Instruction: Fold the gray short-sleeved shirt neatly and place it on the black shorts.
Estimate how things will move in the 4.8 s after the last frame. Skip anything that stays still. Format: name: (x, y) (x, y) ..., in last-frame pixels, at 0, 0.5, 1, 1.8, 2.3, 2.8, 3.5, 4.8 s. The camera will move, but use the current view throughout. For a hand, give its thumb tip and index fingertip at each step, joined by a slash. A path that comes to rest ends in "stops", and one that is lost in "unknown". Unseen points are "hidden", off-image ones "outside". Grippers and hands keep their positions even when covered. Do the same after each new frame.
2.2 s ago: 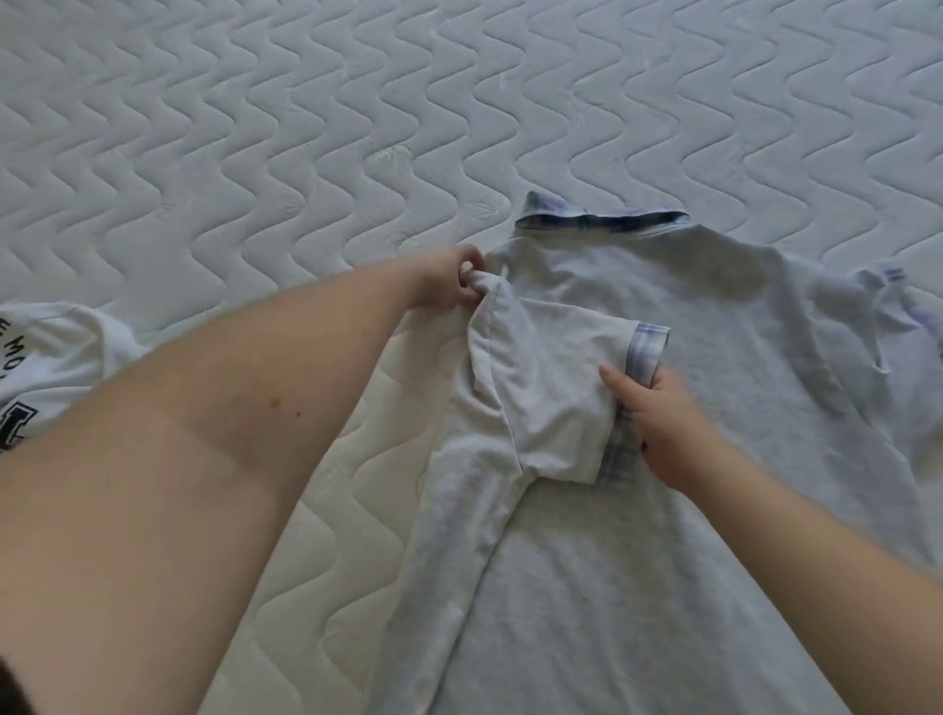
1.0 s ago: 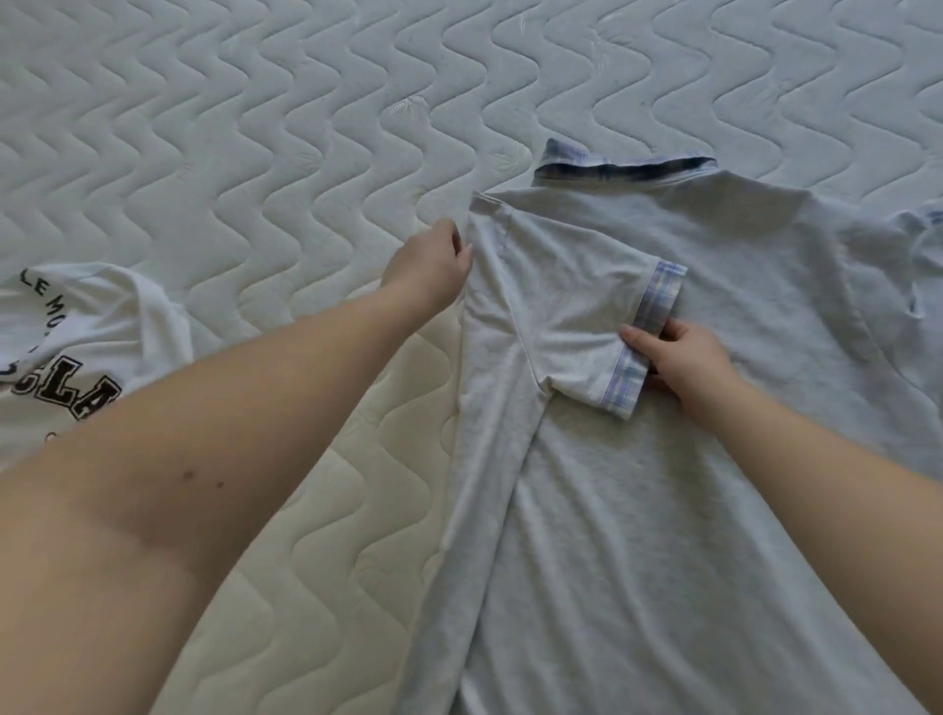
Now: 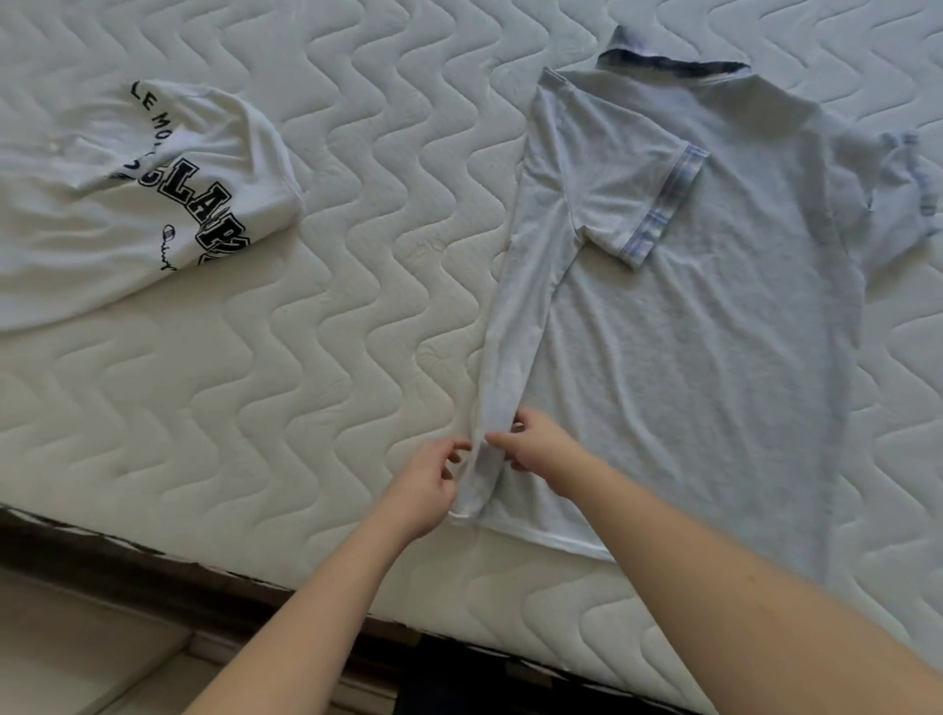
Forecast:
left hand: (441, 482)/(465, 447) (472, 525)/(469, 463) (453, 527)/(460, 472) (555, 339)/(540, 323) (576, 319)/(565, 310) (515, 255)/(497, 263) (533, 273)/(505, 263) (497, 525)/(485, 464)
right hand: (486, 433)/(490, 423) (518, 493)/(526, 497) (526, 524)/(540, 528) (634, 236)/(638, 246) (673, 219)/(672, 209) (569, 283)/(570, 290) (590, 246)/(608, 245) (534, 495)/(543, 509)

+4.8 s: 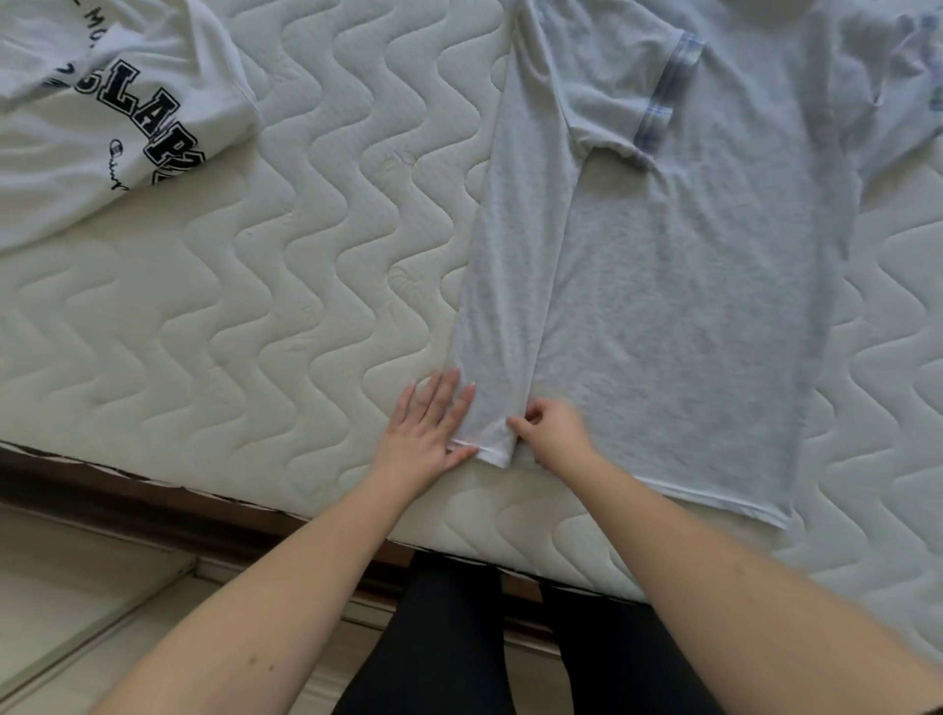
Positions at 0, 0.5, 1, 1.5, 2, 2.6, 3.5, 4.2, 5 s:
gray short-sleeved polo shirt: (656, 206) (655, 204) (661, 203) (665, 216) (664, 192) (671, 175) (667, 197) (659, 212) (659, 208)
left hand: (473, 444)/(462, 388) (464, 450)/(483, 410) (495, 337)/(503, 312) (532, 162)/(534, 111) (525, 89)/(519, 39) (524, 99)/(522, 40) (525, 95)/(528, 43) (524, 95)/(534, 40) (524, 97)/(535, 41)
right hand: (509, 415)/(518, 428) (517, 446)/(533, 455) (554, 284)/(555, 281) (575, 112)/(598, 73) (543, 0)/outside outside (567, 12)/(589, 7) (648, 65)/(676, 73) (642, 91)/(648, 112)

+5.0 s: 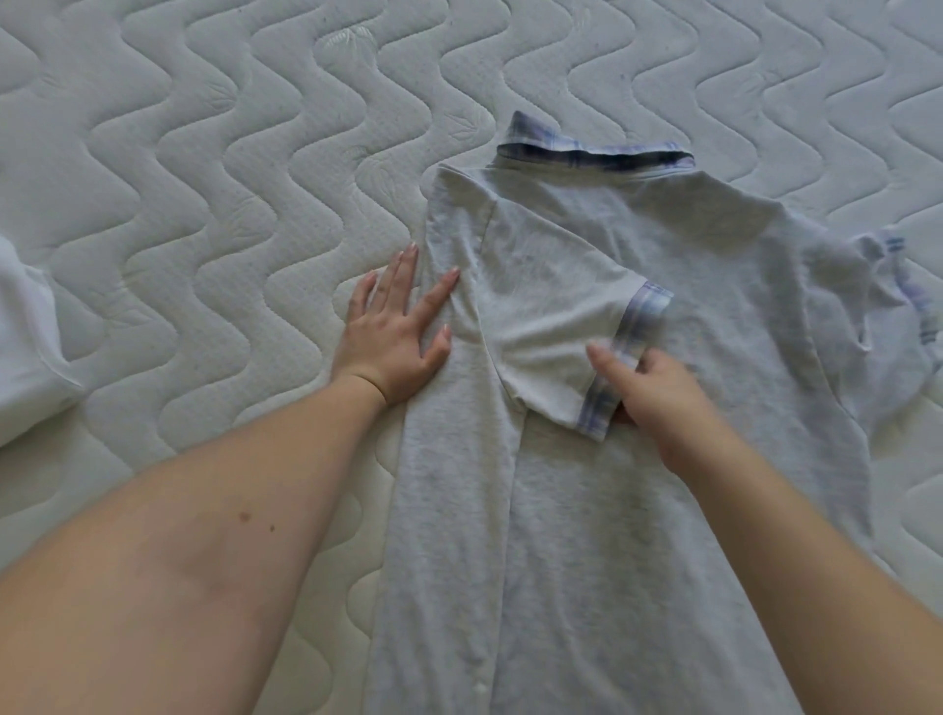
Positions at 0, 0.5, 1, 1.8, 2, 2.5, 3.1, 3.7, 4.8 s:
gray short-sleeved polo shirt: (626, 464) (623, 463) (621, 471) (623, 489) (623, 489) (623, 489) (623, 489) (599, 495) (598, 476)
left hand: (445, 325)/(451, 265) (445, 325)/(452, 266) (446, 325)/(452, 268) (444, 317)/(448, 259) (486, 271)/(497, 215) (489, 242)/(474, 164) (605, 336)/(634, 272) (778, 335)/(753, 236) (748, 215)/(763, 202)
right hand: (588, 340)/(597, 352) (572, 412)/(600, 421) (566, 441)/(608, 446) (494, 470)/(515, 411) (498, 470)/(513, 412) (497, 470)/(514, 408) (534, 476)/(549, 410) outside/(935, 348) (939, 275)/outside

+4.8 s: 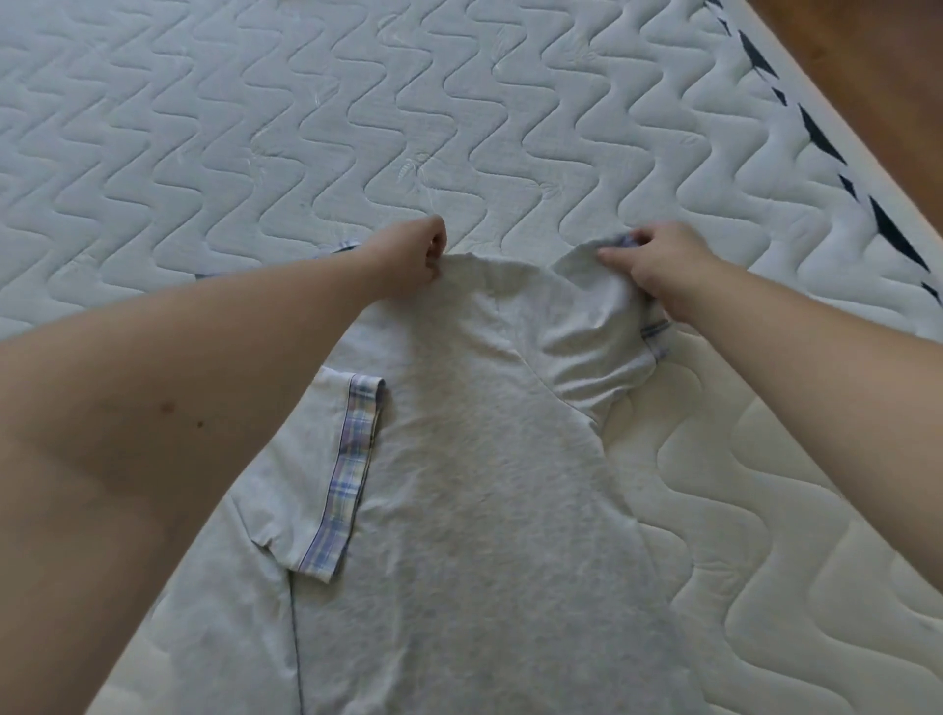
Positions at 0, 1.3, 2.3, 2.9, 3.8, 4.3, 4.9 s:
gray short-sleeved polo shirt: (413, 553) (424, 560) (457, 561) (455, 589) (400, 595) (397, 587) (394, 615)
left hand: (431, 269)/(435, 255) (572, 247)/(540, 268) (640, 254)/(648, 265) (462, 337)/(465, 332) (346, 446)/(355, 454) (286, 431)/(276, 431) (596, 644)/(581, 645)
right hand: (591, 253)/(609, 248) (654, 369)/(656, 363) (709, 385)/(711, 408) (591, 451)/(603, 414) (550, 526)/(529, 460) (617, 691)/(617, 599) outside

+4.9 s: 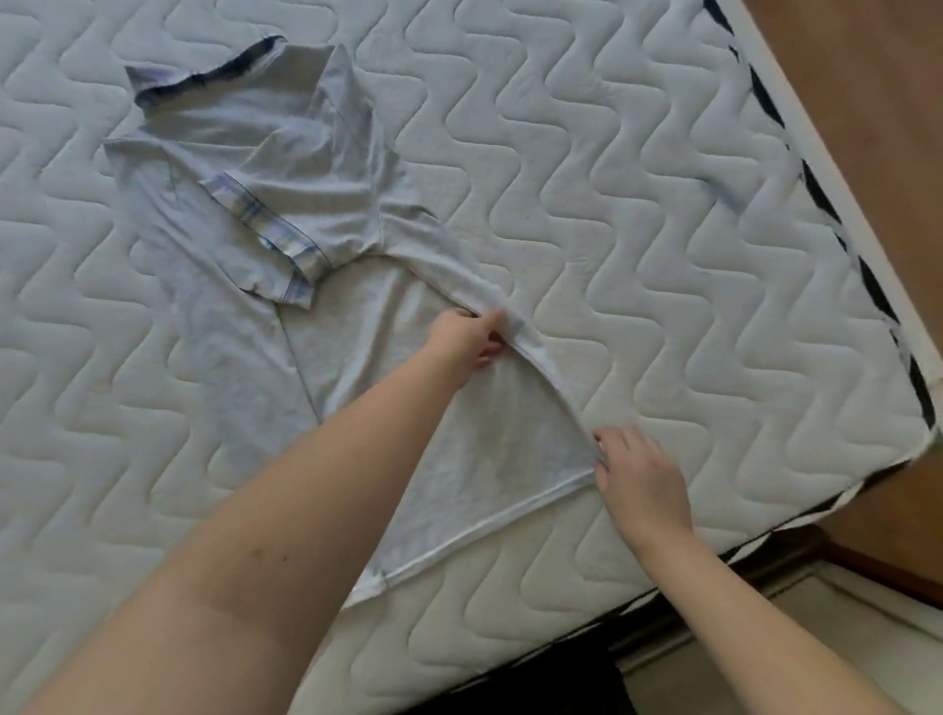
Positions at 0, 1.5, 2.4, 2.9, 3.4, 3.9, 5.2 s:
gray short-sleeved polo shirt: (361, 317) (348, 328) (334, 318) (344, 313) (336, 312) (336, 313) (322, 319)
left hand: (502, 311)/(495, 321) (487, 517)/(466, 487) (341, 340)/(342, 346) (283, 196)/(278, 232) (220, 187)/(209, 179) (268, 221)/(253, 198) (325, 532)/(295, 513)
right hand: (603, 475)/(599, 448) (543, 510)/(546, 504) (469, 387)/(468, 347) (414, 287)/(423, 249) (413, 295)/(415, 257) (407, 303)/(408, 263) (502, 486)/(524, 475)

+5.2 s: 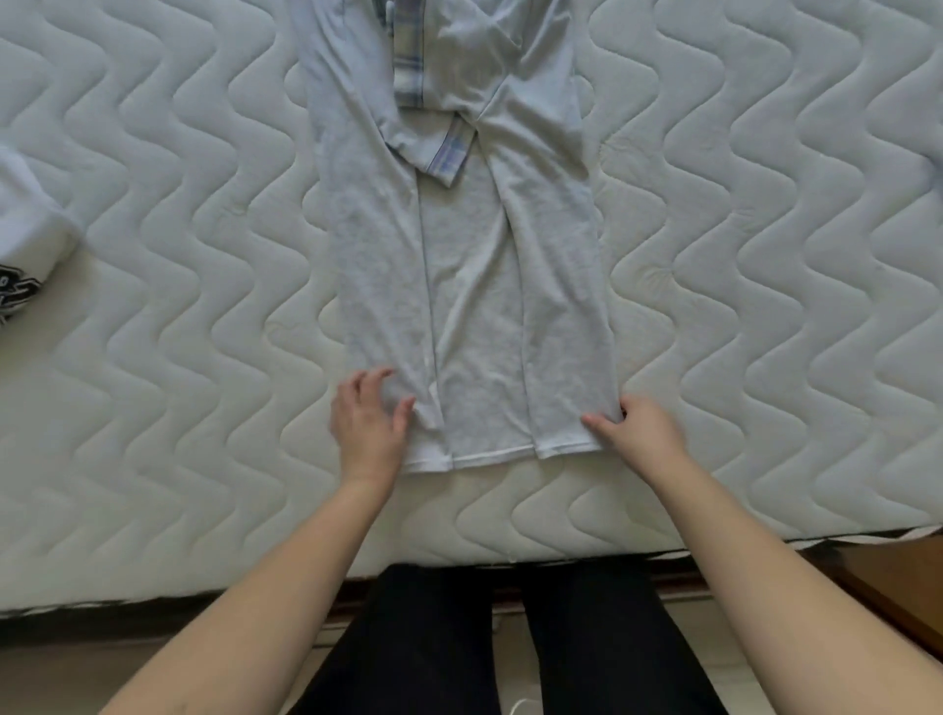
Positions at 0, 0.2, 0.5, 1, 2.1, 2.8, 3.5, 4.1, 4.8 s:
gray short-sleeved polo shirt: (464, 199) (466, 200) (461, 217) (455, 223) (465, 212) (462, 208) (461, 225) (458, 231) (463, 216)
left hand: (410, 403)/(387, 378) (385, 438)/(367, 442) (377, 464)/(365, 464) (422, 424)/(420, 422) (546, 365)/(531, 358) (506, 201)/(490, 198) (489, 93)/(489, 137) outside outside
right hand: (582, 415)/(602, 412) (592, 439)/(595, 445) (590, 461)/(593, 474) (587, 397)/(605, 380) (592, 334)/(606, 325) (595, 238)/(603, 224) (586, 134)/(595, 134) (557, 117)/(575, 63) (561, 118)/(576, 67)

